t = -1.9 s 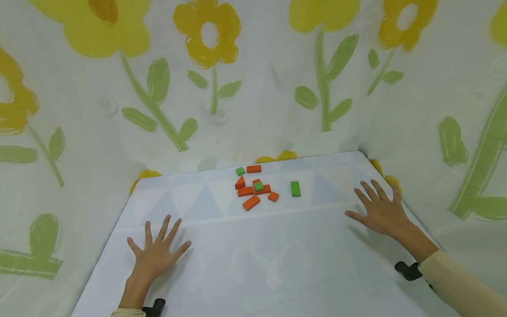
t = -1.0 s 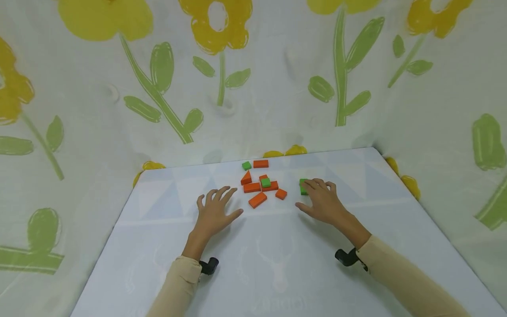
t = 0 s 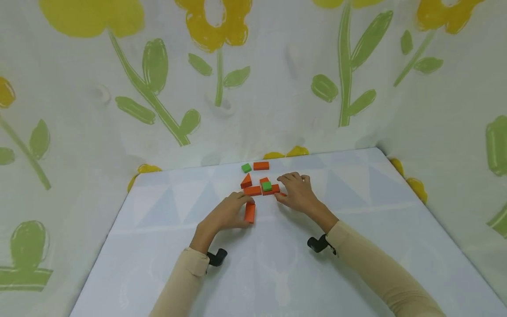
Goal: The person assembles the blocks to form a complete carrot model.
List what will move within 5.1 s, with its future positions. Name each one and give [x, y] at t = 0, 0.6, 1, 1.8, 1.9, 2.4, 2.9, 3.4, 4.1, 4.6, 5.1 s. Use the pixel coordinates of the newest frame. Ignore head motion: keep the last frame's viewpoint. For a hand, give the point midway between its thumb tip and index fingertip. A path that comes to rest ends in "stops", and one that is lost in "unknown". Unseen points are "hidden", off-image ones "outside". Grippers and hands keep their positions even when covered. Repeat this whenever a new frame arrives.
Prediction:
orange rectangular block: [250, 213] [240, 239] [241, 242] [242, 241] [242, 240] [244, 235] stops
orange rectangular block: [273, 189] [273, 189] [271, 190] [274, 187] [275, 187] [269, 208] [260, 230] [255, 233] stops
left hand: [251, 216] [240, 242] [242, 244] [242, 243] [242, 242] [244, 236] stops
right hand: [275, 189] [270, 193] [271, 193] [273, 189] [274, 188] [267, 208] [258, 232] [253, 235] [255, 214] [254, 190] [246, 199]

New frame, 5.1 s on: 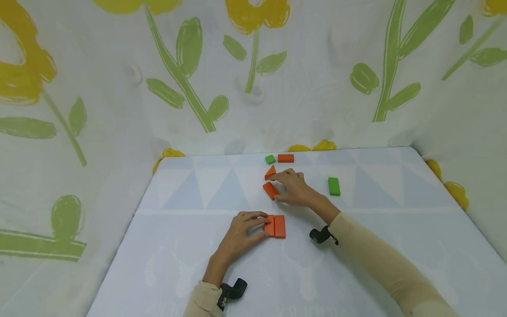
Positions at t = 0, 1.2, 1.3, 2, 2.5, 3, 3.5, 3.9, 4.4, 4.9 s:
orange rectangular block: [271, 191] [292, 211] [292, 215] [292, 226] stops
small orange square block: [308, 192] [308, 192] [308, 192] [308, 192] [308, 192] [308, 192] [308, 193] [308, 192] [302, 210] [284, 233]
right hand: [270, 190] [291, 213] [291, 217] [290, 228] [290, 227] [302, 197] [309, 193] [310, 193] [302, 213] [286, 236]

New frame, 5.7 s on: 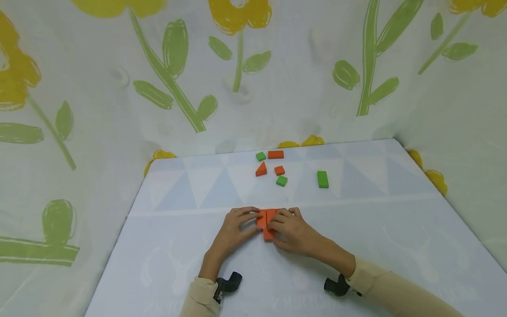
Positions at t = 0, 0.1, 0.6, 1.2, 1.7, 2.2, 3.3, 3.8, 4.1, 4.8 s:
small orange square block: [280, 170] [280, 170] [280, 170] [280, 170] [280, 170] [280, 168] [282, 221] [281, 233] stops
right hand: [269, 236] [269, 236] [272, 226] [285, 172] [282, 169] [280, 170] [284, 220] [283, 236] stops

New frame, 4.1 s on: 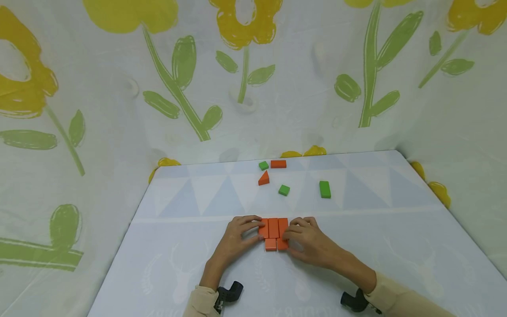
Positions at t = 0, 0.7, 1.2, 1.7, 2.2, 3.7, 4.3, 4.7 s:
orange rectangular block: [278, 164] [278, 164] [278, 164] [278, 164] [278, 164] [287, 170] [289, 190] [287, 207]
right hand: [284, 247] [283, 248] [286, 233] [289, 192] [289, 171] [292, 172] [294, 192] [292, 209]

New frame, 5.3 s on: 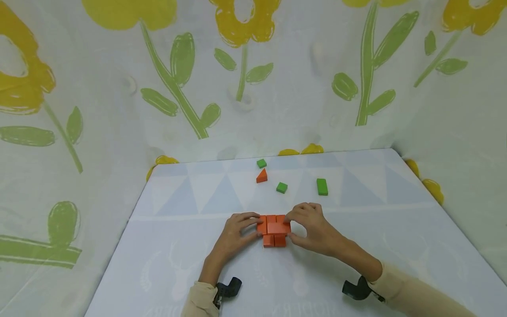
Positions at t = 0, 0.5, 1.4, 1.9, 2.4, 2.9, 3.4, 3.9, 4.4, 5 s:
orange rectangular block: [279, 228] [275, 248] stops
orange triangular block: [262, 176] [262, 176] [262, 176] [262, 176] [262, 176] [262, 179] [263, 181] [271, 190] [278, 217] [277, 252]
right hand: [286, 230] [282, 250] [280, 254] [279, 219] [269, 179] [262, 175] [261, 180] [269, 190] [277, 218] [276, 255]

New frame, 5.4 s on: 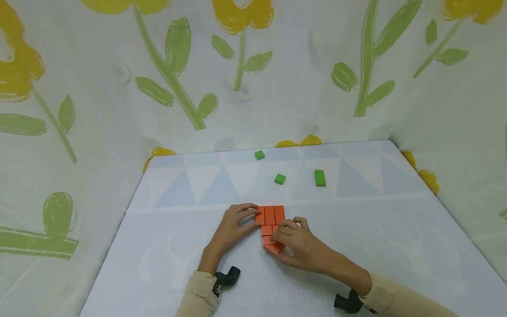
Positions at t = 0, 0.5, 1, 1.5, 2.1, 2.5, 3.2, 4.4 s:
green rectangular block: [320, 178] [320, 178] [320, 178] [320, 177] [312, 175] [283, 187] [268, 201] [268, 201]
right hand: [272, 251] [271, 253] [279, 220] [319, 178] [317, 176] [288, 187] [272, 200] [280, 178]

